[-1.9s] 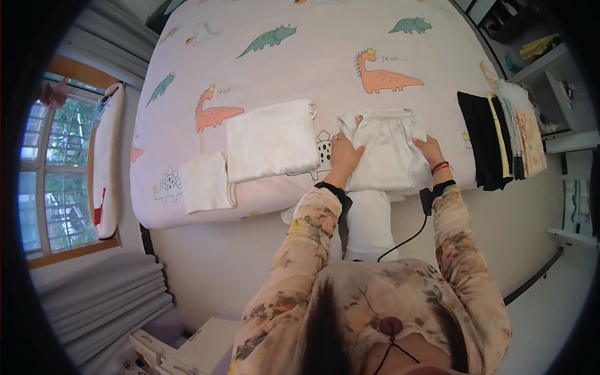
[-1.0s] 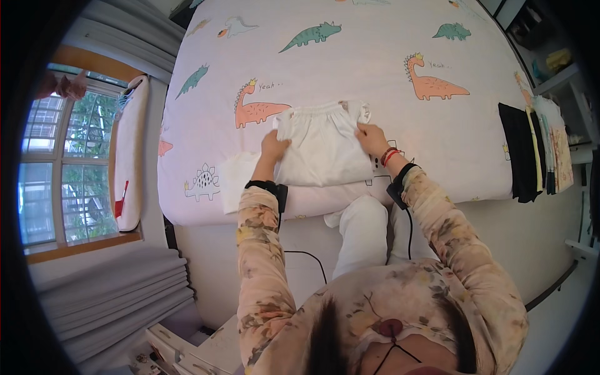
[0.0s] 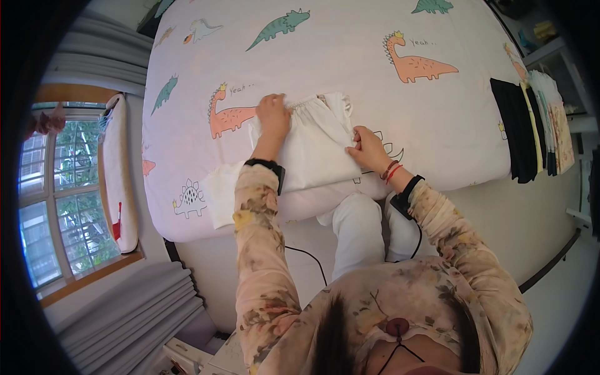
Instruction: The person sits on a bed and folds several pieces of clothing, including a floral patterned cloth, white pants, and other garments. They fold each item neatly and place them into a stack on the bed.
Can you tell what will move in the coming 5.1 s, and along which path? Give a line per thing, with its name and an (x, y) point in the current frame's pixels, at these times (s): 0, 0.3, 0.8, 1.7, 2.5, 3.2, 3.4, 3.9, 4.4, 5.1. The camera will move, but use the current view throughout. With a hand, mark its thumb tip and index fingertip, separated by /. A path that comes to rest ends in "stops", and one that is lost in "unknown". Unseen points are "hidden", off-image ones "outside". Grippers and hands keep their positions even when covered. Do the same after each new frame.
white satin pants: (317, 141) (309, 146) (326, 145) (377, 148) (377, 148) (377, 148) hidden hidden hidden hidden
large folded white garment: (346, 105) (347, 111) (321, 156) (332, 144) (332, 144) hidden hidden hidden hidden hidden
small folded cream garment: (222, 192) (222, 192) (222, 192) (236, 196) (251, 184) (386, 136) stops
left hand: (289, 110)/(282, 95) (270, 151)/(245, 148) (288, 142)/(277, 143) (211, 196)/(197, 204) (219, 170)/(220, 173) (353, 114)/(339, 107) (375, 130)/(365, 103) (387, 134)/(382, 109) (383, 136)/(378, 112) (291, 205)/(274, 191)
right hand: (350, 149)/(358, 129) (342, 148)/(357, 120) (345, 130)/(343, 106) (371, 130)/(376, 111) (268, 179)/(270, 174) (422, 127)/(429, 113) (404, 132)/(408, 106) (387, 132)/(386, 110) (383, 134)/(383, 112) (532, 160)/(529, 156)

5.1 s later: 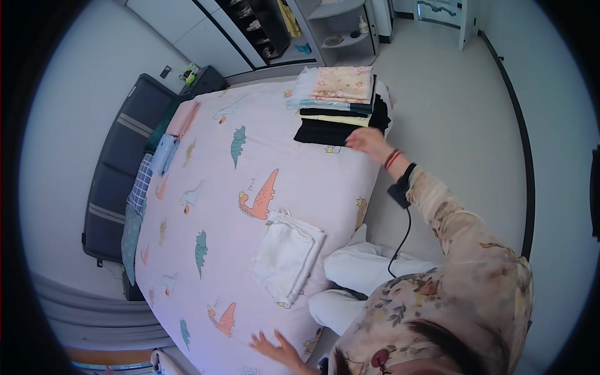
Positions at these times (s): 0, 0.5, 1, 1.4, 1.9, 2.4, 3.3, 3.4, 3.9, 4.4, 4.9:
peach floral cloth: (342, 83) (342, 83) (348, 75) (300, 84) (214, 229) (233, 247) (282, 255) stops
left hand: (274, 334)/(259, 334) (281, 369)/(272, 374) (285, 366)/(279, 370) (284, 336)/(269, 335) (255, 294)/(287, 246) (232, 296)/(229, 290) (273, 293)/(265, 298) (279, 280)/(261, 284) (299, 254)/(276, 246) (307, 278)/(275, 258) (284, 306)/(251, 299)
right hand: (355, 134)/(351, 136) (375, 97)/(371, 100) (365, 79)/(366, 81) (309, 66)/(308, 65) (235, 186)/(221, 197) (254, 217)/(242, 222) (310, 236)/(297, 218) (303, 239)/(286, 223) (291, 252)/(277, 242) (297, 260)/(279, 245) (287, 250)/(273, 230)

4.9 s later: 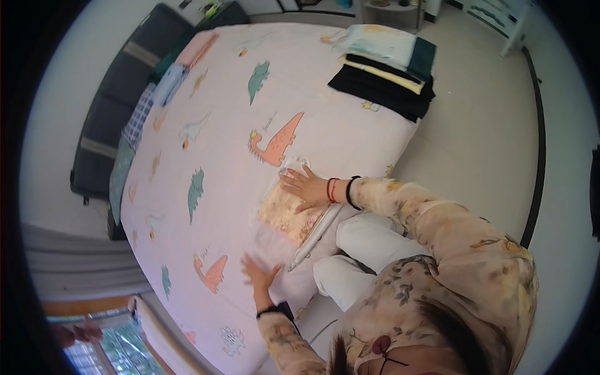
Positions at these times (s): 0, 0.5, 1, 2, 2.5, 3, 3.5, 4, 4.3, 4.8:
pale blue and dark green rabbit cloth: (386, 47) (386, 47) (390, 44) (246, 233) (265, 203) (290, 210) stops
left hand: (280, 268)/(245, 255) (284, 333)/(275, 339) (292, 336)/(284, 337) (247, 285)/(264, 236) (255, 250)/(252, 244) (279, 260)/(275, 260) (295, 204)/(278, 193) (291, 213)/(270, 205) (269, 229)/(250, 230) (316, 217)/(294, 208)
right hand: (299, 207)/(286, 181) (427, 74)/(423, 84) (416, 59)/(416, 63) (275, 192)/(266, 203) (308, 170)/(309, 171) (334, 185)/(337, 180) (298, 204)/(283, 189) (302, 203)/(288, 188) stops

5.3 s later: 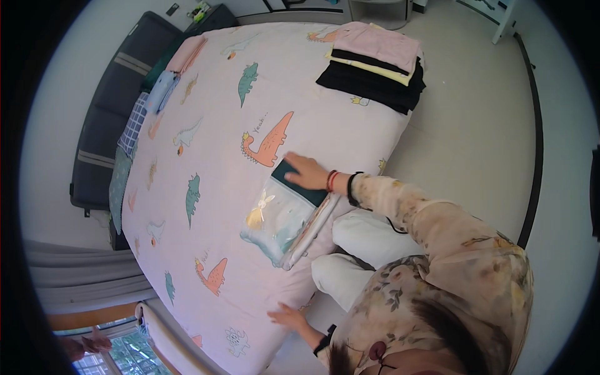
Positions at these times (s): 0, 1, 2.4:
left hand: (281, 305)/(269, 315) (296, 305)/(288, 308) (259, 265)/(274, 261)
right hand: (287, 180)/(284, 161) (333, 159)/(336, 162) (305, 175)/(308, 183)

